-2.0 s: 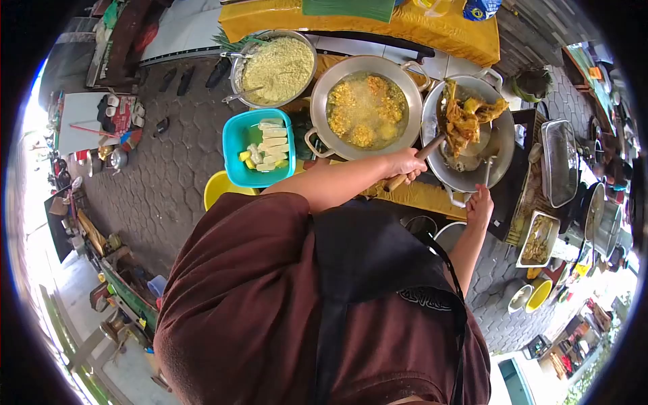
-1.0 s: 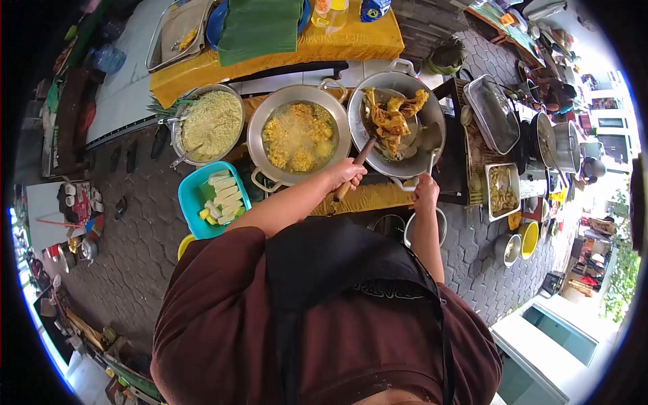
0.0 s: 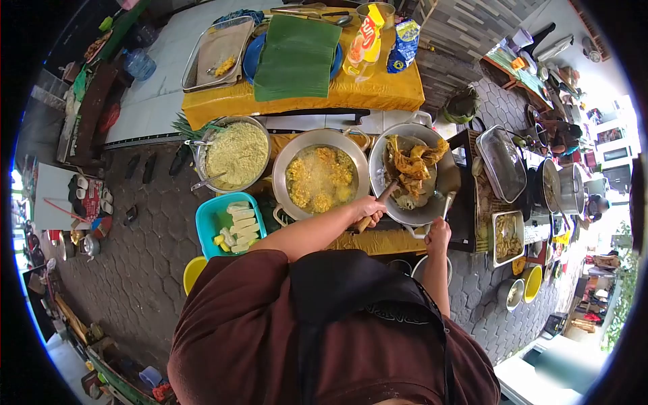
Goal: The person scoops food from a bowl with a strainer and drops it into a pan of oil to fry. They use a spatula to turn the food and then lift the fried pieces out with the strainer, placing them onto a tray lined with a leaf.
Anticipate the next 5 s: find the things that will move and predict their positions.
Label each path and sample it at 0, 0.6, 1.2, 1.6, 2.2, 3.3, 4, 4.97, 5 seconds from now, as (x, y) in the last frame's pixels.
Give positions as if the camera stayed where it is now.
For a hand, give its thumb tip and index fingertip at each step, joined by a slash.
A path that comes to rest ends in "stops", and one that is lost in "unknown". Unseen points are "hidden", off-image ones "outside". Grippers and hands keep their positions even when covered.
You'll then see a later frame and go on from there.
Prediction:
wooden-handled metal strainer: (400, 176) (407, 164) (403, 176) (415, 162) (413, 147) (411, 150) (420, 146) (420, 136) (420, 136)
metal spatula: (451, 192) (454, 203) (442, 221) (434, 215) (420, 204) (401, 189) (401, 183) (394, 151) (394, 150)
fried chicken: (413, 163) (423, 150) (415, 165) (436, 143) (433, 133) (427, 136) (437, 131) (435, 120) (436, 119)
left hand: (388, 210)/(382, 206) (392, 197)/(386, 196) (387, 206)/(381, 204) (396, 200)/(392, 198) (393, 189)/(387, 188) (387, 190)/(384, 190) (393, 188)/(390, 188) (392, 175)/(389, 176) (392, 175)/(390, 175)
right hand: (441, 218)/(436, 221) (446, 223)/(439, 227) (432, 240)/(426, 244) (430, 236)/(423, 240) (419, 225)/(414, 230) (400, 207)/(394, 213) (399, 204)/(396, 210) (391, 167)/(386, 171) (391, 166)/(386, 170)

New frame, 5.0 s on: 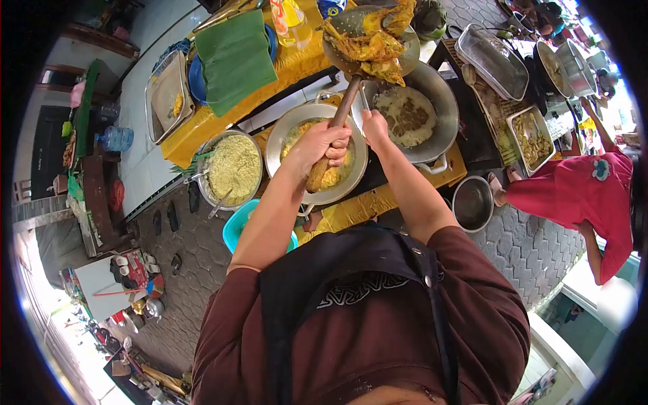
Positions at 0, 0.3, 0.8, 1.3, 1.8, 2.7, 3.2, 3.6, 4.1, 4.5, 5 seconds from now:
wooden-handled metal strainer: (359, 73) (359, 79) (294, 111) (198, 90) (197, 69) (166, 100) (277, 158) (289, 158) (289, 158) (289, 159) (281, 174)
metal spatula: (363, 96) (382, 106) (422, 130) (400, 123) (408, 130) (409, 145) (362, 148) (351, 146) (342, 140) (336, 139) (339, 134)
fried chicken: (374, 46) (375, 52) (304, 76) (207, 66) (233, 68) stops
golden corn fritter: hidden hidden hidden hidden hidden hidden hidden (324, 139) (318, 137) (297, 138) (291, 155)
left hand: (349, 129)/(348, 130) (354, 131)/(352, 134) (289, 164)/(289, 169) (208, 115)/(204, 122) (212, 106)/(208, 108) (205, 166)/(208, 171) (290, 212)/(284, 214) (308, 207)/(301, 209) (310, 202)/(306, 204) (308, 203)/(305, 206) (298, 225)/(297, 226)
right hand: (368, 113)/(366, 119) (384, 125)/(379, 130) (428, 157)/(425, 165) (410, 153)/(406, 161) (408, 163)/(405, 170) (415, 169)/(409, 176) (378, 170)/(375, 179) (361, 164)/(360, 173) (355, 159)/(356, 168) (347, 153)/(354, 154) (355, 151)/(357, 157)

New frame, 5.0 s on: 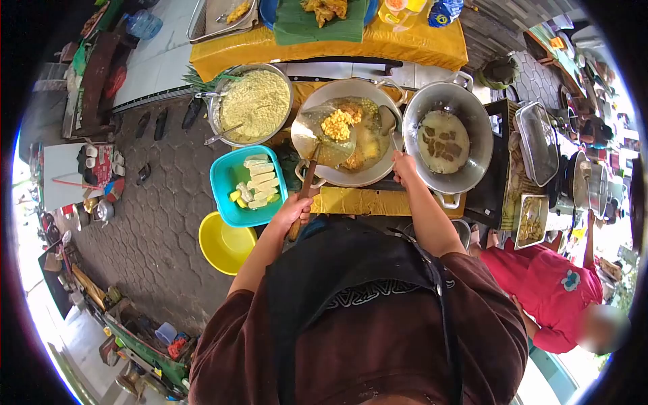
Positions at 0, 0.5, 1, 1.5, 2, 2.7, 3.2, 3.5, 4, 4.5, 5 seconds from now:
wooden-handled metal strainer: (319, 140) (316, 151) (323, 149) (327, 136) (312, 119) (306, 104) (302, 136) (313, 141) (327, 148) (312, 125) (302, 109)
metal spatula: (390, 130) (372, 117) (370, 127) (363, 116) (398, 119) (366, 166) (376, 175) (388, 171) (362, 150) (377, 164) (350, 161)
golden corn fritter: (337, 126) (332, 134) (337, 134) (339, 125) (324, 105) (323, 82) (316, 117) (324, 130) (343, 132) (334, 103) (330, 76)
golden corn fritter: (351, 111) (351, 111) (344, 123) (336, 115) (326, 90) (322, 61) (320, 101) (329, 117) (349, 118) (338, 88) (334, 55)
golden corn fritter: hidden hidden hidden hidden (347, 160) (350, 155) (358, 154) (369, 146) (345, 147) (335, 122) (330, 100)
left hand: (313, 199)/(310, 199) (316, 197)/(311, 203) (316, 198)/(315, 201) (318, 194)/(318, 194) (310, 184)/(309, 184) (301, 188)/(302, 184) (299, 192)/(296, 192) (308, 191)/(306, 192) (327, 188)/(324, 188) (305, 184)/(307, 184) (291, 187)/(298, 183)
right hand: (397, 153)/(395, 160) (387, 137)/(389, 141) (390, 153)/(395, 153) (393, 154)/(400, 155) (417, 164)/(420, 164) (382, 187)/(383, 194) (393, 201)/(389, 208) (405, 199)/(399, 205) (378, 189)/(384, 191) (391, 185)/(392, 192) (363, 168)/(362, 179)

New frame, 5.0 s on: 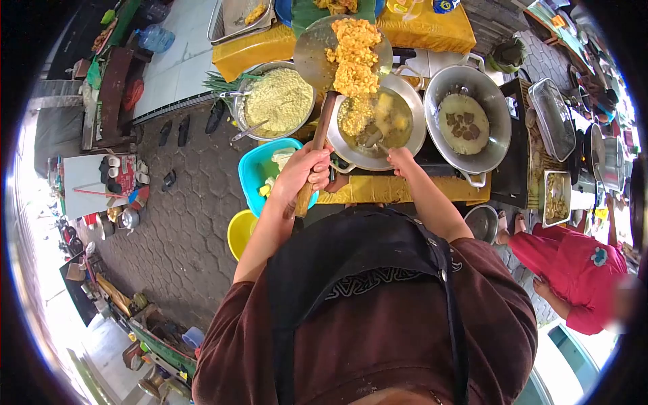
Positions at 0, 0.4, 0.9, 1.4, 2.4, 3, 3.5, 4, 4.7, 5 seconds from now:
wooden-handled metal strainer: (333, 81) (331, 79) (340, 73) (340, 74) (324, 90) (326, 91) (323, 92) (315, 94) (302, 89) (312, 89)
metal spatula: (378, 144) (365, 137) (365, 136) (367, 118) (373, 138) (393, 139) (389, 128) (384, 120) (388, 106) (382, 101)
golden corn fritter: (353, 55) (352, 54) (359, 48) (359, 49) (339, 65) (343, 64) (342, 66) (332, 66) (314, 62) (325, 62)
golden corn fritter: (356, 33) (356, 34) (362, 28) (361, 29) (339, 45) (343, 43) (343, 45) (332, 47) (314, 43) (326, 43)
golden corn fritter: (355, 79) (353, 79) (360, 74) (360, 75) (347, 87) (348, 85) (346, 88) (336, 89) (324, 84) (332, 84)
left hand: (327, 152)/(333, 150) (326, 151)/(332, 150) (333, 144)/(338, 142) (335, 144)/(341, 143) (330, 156)/(335, 155) (328, 155)/(332, 153) (325, 157)/(329, 155) (317, 158)/(320, 158) (311, 154)/(316, 152) (318, 152)/(322, 150)
right hand: (391, 150)/(390, 160) (383, 149)/(381, 158) (380, 144)/(378, 152) (385, 132)/(378, 140) (399, 148)/(395, 158) (401, 149)/(398, 156) (397, 145)/(395, 153) (396, 134)/(392, 142) (401, 123)/(407, 129) (396, 118)/(400, 122)

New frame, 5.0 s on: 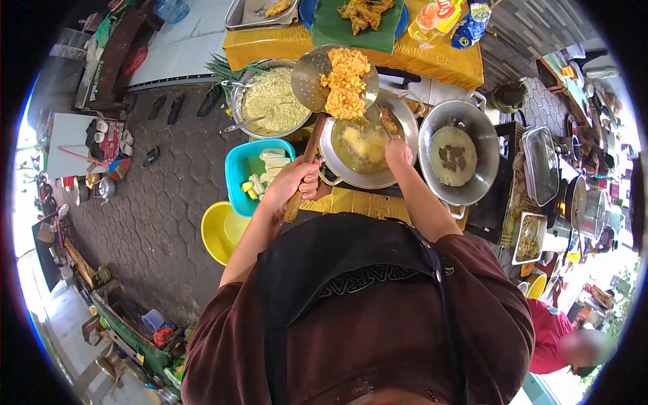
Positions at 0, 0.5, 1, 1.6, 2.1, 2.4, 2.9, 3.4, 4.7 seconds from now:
wooden-handled metal strainer: (324, 103) (338, 128) (354, 145) (361, 118) (344, 132) (338, 132) (233, 26) outside (295, 114)
metal spatula: (382, 123) (417, 119) (418, 127) (416, 145) (416, 134) (410, 143) (403, 142) (400, 151) (379, 172)
golden corn fritter: (344, 81) (356, 111) (369, 124) (374, 92) (362, 110) (362, 115) (268, 9) (273, 4) (273, 4)
golden corn fritter: (349, 62) (364, 95) (380, 113) (387, 75) (371, 93) (369, 97) outside (281, 2) (281, 2)
golden corn fritter: (344, 103) (354, 131) (365, 142) (371, 115) (358, 132) (357, 134) (265, 27) (260, 13) (260, 13)
left hand: (317, 167)/(321, 165) (329, 179)/(326, 182) (343, 187)/(334, 194) (344, 184)/(346, 183) (331, 199)/(333, 198) (324, 183)/(318, 187) (216, 87)/(219, 89) (237, 43)/(229, 41) (277, 187)/(276, 186)
right hand: (391, 142)/(395, 146) (422, 161)/(425, 162) (424, 166)/(428, 167) (423, 171)/(428, 174) (424, 165)/(427, 168) (417, 169)/(420, 173) (407, 172)/(411, 177) (403, 181)/(407, 186) (389, 203)/(393, 204)

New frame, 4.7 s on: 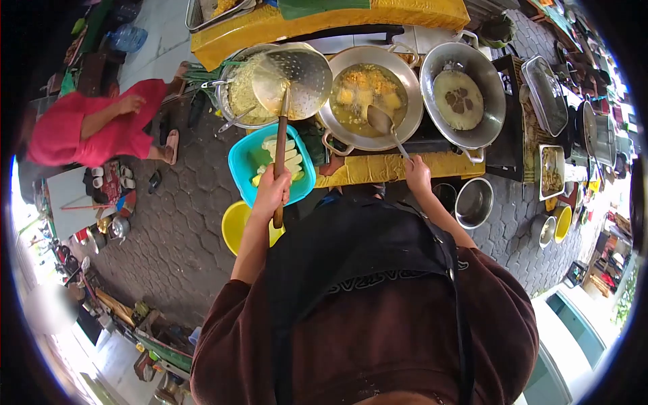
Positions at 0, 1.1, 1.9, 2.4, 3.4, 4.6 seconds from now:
wooden-handled metal strainer: (288, 91) (338, 92) (325, 86) (341, 77) (379, 85) (361, 88)
metal spatula: (390, 131) (412, 129) (397, 134) (410, 84) (415, 81) (415, 88)
left hand: (289, 172)/(287, 171) (294, 141)/(290, 135) (309, 144)/(301, 139) (350, 125)/(345, 130) (383, 103)/(381, 109) (368, 126)/(366, 135)
right hand: (409, 160)/(413, 161) (422, 154)/(423, 158) (413, 142)/(418, 147) (427, 103)/(426, 107) (423, 110)/(425, 109) (428, 102)/(430, 105)

